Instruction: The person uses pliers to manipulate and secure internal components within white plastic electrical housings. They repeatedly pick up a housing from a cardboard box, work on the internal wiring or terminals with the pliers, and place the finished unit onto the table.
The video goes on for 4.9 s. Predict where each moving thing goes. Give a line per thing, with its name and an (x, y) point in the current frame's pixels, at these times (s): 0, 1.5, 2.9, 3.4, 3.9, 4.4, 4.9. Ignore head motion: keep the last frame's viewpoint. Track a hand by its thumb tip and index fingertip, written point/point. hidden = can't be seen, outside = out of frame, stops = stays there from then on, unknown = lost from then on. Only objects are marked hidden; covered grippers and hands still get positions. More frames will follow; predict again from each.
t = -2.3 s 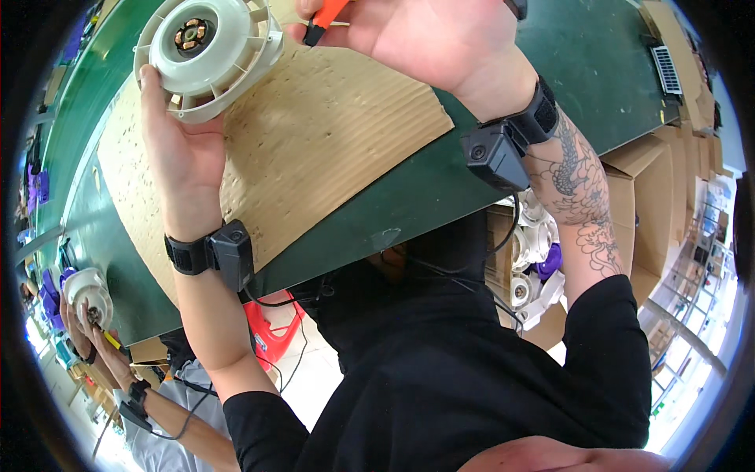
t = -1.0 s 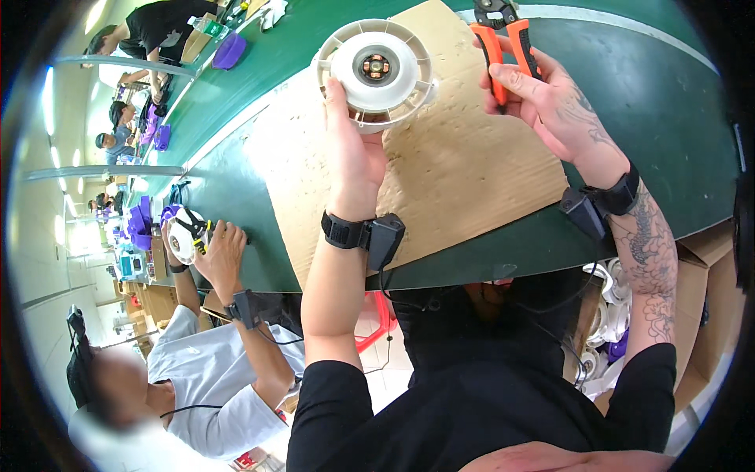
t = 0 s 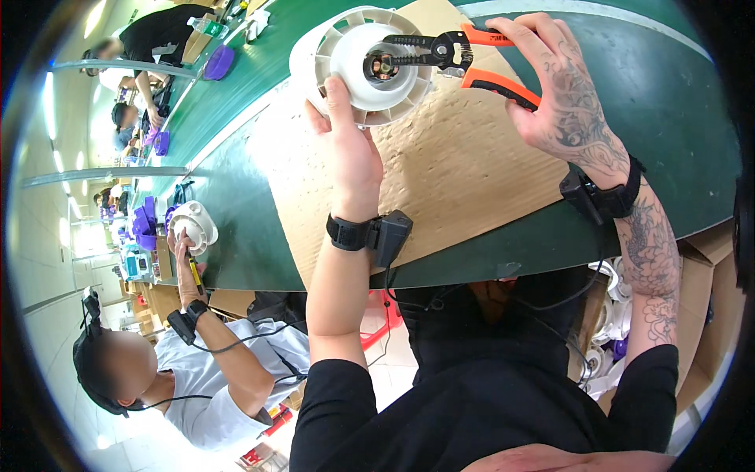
white round plastic motor housing: (366, 67) (342, 83) (377, 92) (374, 95) (377, 93) (381, 95) (394, 90)
orange-handled pliers: (466, 57) (483, 59) (461, 84) (457, 88) (461, 91) (472, 96) (488, 103)
left hand: (322, 83)/(325, 70) (303, 132)/(279, 93) (348, 70)/(344, 68) (357, 74)/(348, 69) (364, 72)/(355, 70) (379, 78)/(357, 70) (405, 80)/(376, 83)
right hand: (514, 82)/(491, 23) (508, 80)/(519, 9) (515, 118)/(477, 45) (516, 119)/(474, 54) (521, 131)/(485, 62) (532, 143)/(505, 76) (532, 155)/(514, 89)

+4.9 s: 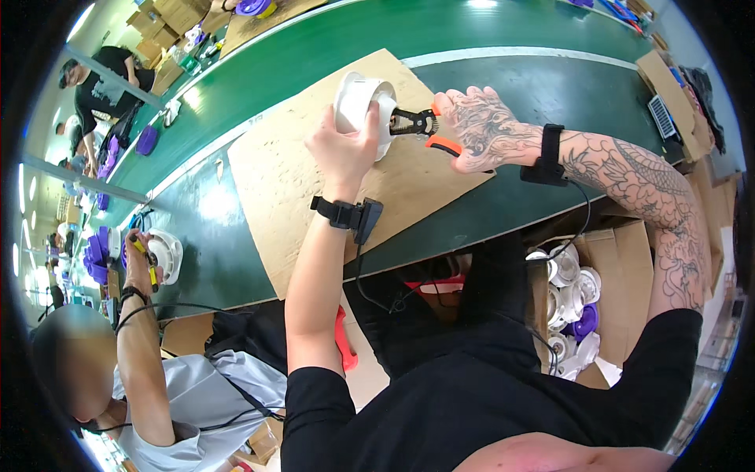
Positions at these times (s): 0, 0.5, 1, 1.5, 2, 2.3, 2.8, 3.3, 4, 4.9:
white round plastic motor housing: (366, 113) (374, 107) (376, 109) (361, 124) (371, 127) (358, 125) (352, 119) (334, 125) (344, 123) (374, 84)
orange-handled pliers: (431, 123) (432, 131) (426, 134) (416, 135) (427, 131) (413, 127) (409, 129) (402, 118) (393, 116) (440, 141)
left hand: (375, 105)/(351, 109) (385, 102)/(362, 98) (388, 97)/(361, 99) (363, 61)/(330, 86) (351, 76)/(336, 100) (341, 74)/(329, 89) (339, 68)/(331, 83) (310, 77)/(312, 95) (310, 79)/(313, 89) (395, 90)/(341, 72)
right hand: (464, 155)/(449, 112) (460, 166)/(454, 126) (460, 166)/(454, 131) (448, 170)/(441, 119) (464, 164)/(451, 113) (453, 155)/(436, 110) (445, 155)/(432, 118) (444, 146)/(422, 101) (433, 137)/(413, 96) (457, 154)/(434, 157)

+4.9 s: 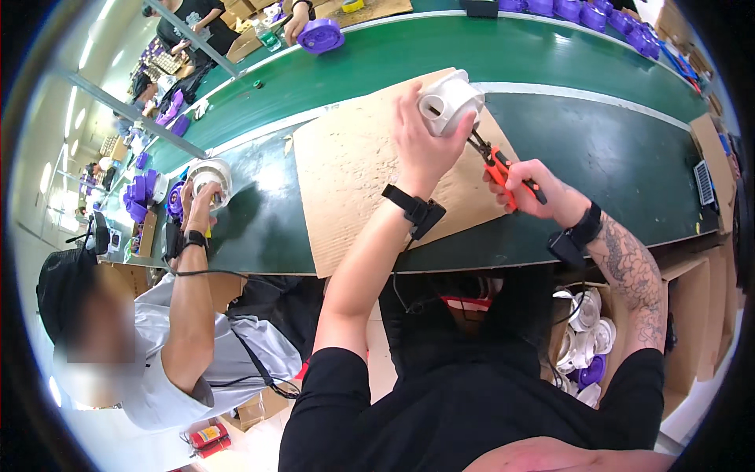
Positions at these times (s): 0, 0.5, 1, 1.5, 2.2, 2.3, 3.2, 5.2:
white round plastic motor housing: (451, 104) (466, 107) (467, 119) (484, 125) (487, 124) (483, 121) (444, 124) (471, 134)
orange-handled pliers: (498, 166) (501, 174) (497, 180) (507, 184) (509, 186) (505, 183) (530, 174) (524, 126)
left hand: (468, 114)/(424, 87) (471, 115)/(432, 106) (471, 126)/(435, 118) (490, 128)/(454, 120) (487, 131)/(456, 122) (484, 127)/(453, 119) (420, 95)/(427, 113) (451, 120)/(448, 129)
right hand: (510, 181)/(490, 180) (506, 197)/(498, 201) (491, 204)/(501, 208) (501, 204)/(508, 212) (502, 207)/(516, 217) (499, 208)/(513, 214) (530, 202)/(538, 180) (533, 126)/(503, 133)

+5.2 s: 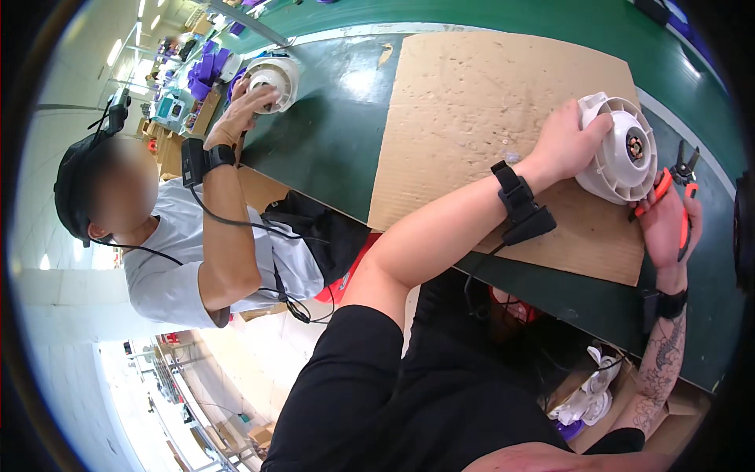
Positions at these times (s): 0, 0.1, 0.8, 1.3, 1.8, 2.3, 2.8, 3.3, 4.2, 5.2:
orange-handled pliers: (678, 186) (678, 184) (676, 186) (698, 192) (707, 211) (691, 205) (676, 188) (670, 187) (669, 196) (664, 218)
left hand: (605, 118)/(591, 122) (603, 117)/(588, 119) (610, 119)/(600, 123) (613, 115)/(607, 113) (602, 109)/(592, 105) (620, 106)/(605, 93) (609, 103)/(597, 93) (610, 107)/(594, 96) (621, 114)/(599, 89) (627, 137)/(599, 91)
right hand: (686, 194)/(653, 175) (686, 192)/(652, 172) (687, 195)/(657, 173) (699, 207)/(680, 178) (710, 247)/(719, 200) (712, 264)/(723, 187) (689, 251)/(708, 175) (678, 261)/(711, 203) (679, 255)/(699, 213) (666, 270)/(689, 233)

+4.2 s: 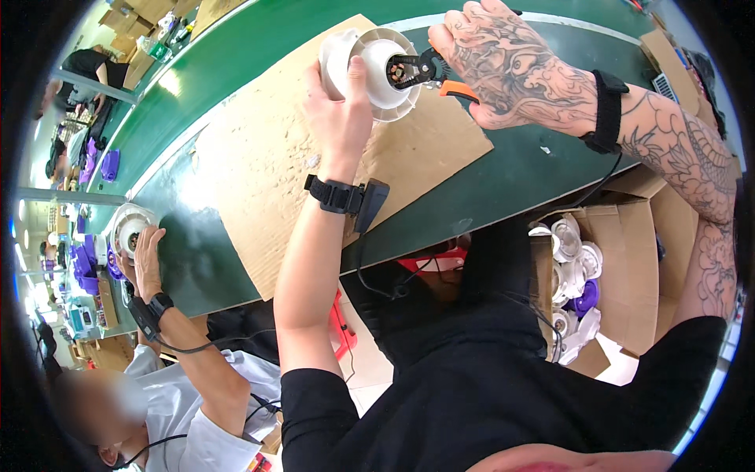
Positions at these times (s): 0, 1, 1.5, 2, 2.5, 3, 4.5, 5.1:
white round plastic motor housing: (373, 73) (374, 77) (381, 75) (373, 75) (375, 75) (385, 73) (395, 73) (399, 71)
orange-handled pliers: (439, 70) (452, 87) (458, 91) (444, 81) (449, 85) (456, 95) (460, 101) (463, 100)
left hand: (357, 58)/(338, 57) (375, 68)/(337, 59) (385, 66)/(341, 56) (363, 59)/(335, 54) (373, 60)/(332, 54) (393, 66)/(348, 53) (410, 70)/(355, 54) (413, 67)/(359, 50)
right hand: (491, 95)/(473, 53) (495, 116)/(485, 74) (496, 124)/(488, 81) (480, 114)/(464, 66) (483, 116)/(474, 74) (493, 122)/(473, 75) (494, 130)/(479, 83) (495, 130)/(483, 86)

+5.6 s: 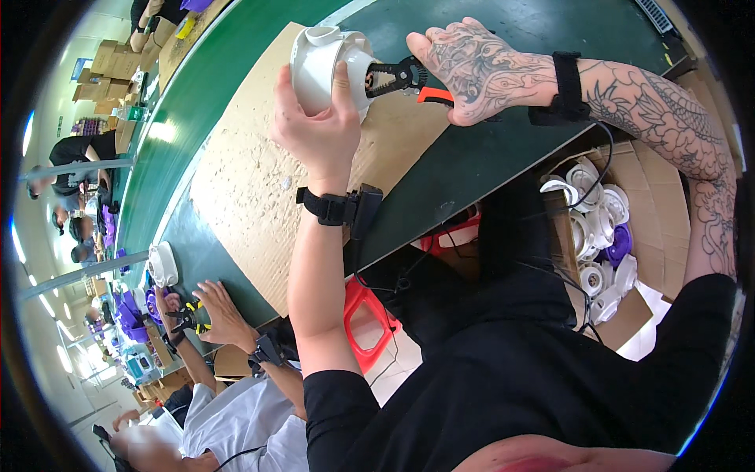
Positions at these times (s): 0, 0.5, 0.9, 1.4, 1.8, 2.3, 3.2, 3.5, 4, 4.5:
white round plastic motor housing: (334, 72) (333, 72) (312, 71) (311, 56) (291, 82) (326, 84) (327, 94) (382, 76) (545, 17) (545, 17)
orange-handled pliers: (418, 77) (418, 77) (399, 68) (391, 78) (375, 29) (398, 12) (474, 29) (605, 200) (609, 249) (619, 241)
white round plastic motor housing: hidden hidden hidden hidden hidden hidden (625, 224) (625, 224) (600, 224) (609, 226)
left hand: (343, 65)/(292, 64) (343, 63)/(296, 65) (296, 73)/(255, 75) (312, 77)/(258, 82) (259, 90)/(248, 89) (287, 87)/(278, 79) (270, 102)/(280, 106) (314, 84)/(318, 94) (441, 84)/(440, 74) (460, 147)/(467, 137)
right hand: (464, 98)/(435, 55) (469, 101)/(437, 58) (438, 106)/(424, 64) (401, 105)/(386, 94) (391, 35)/(354, 47) (397, 21)/(384, 29) (465, 77)/(453, 65) (591, 223)/(594, 192) (611, 238)/(608, 240) (615, 239)/(613, 235)

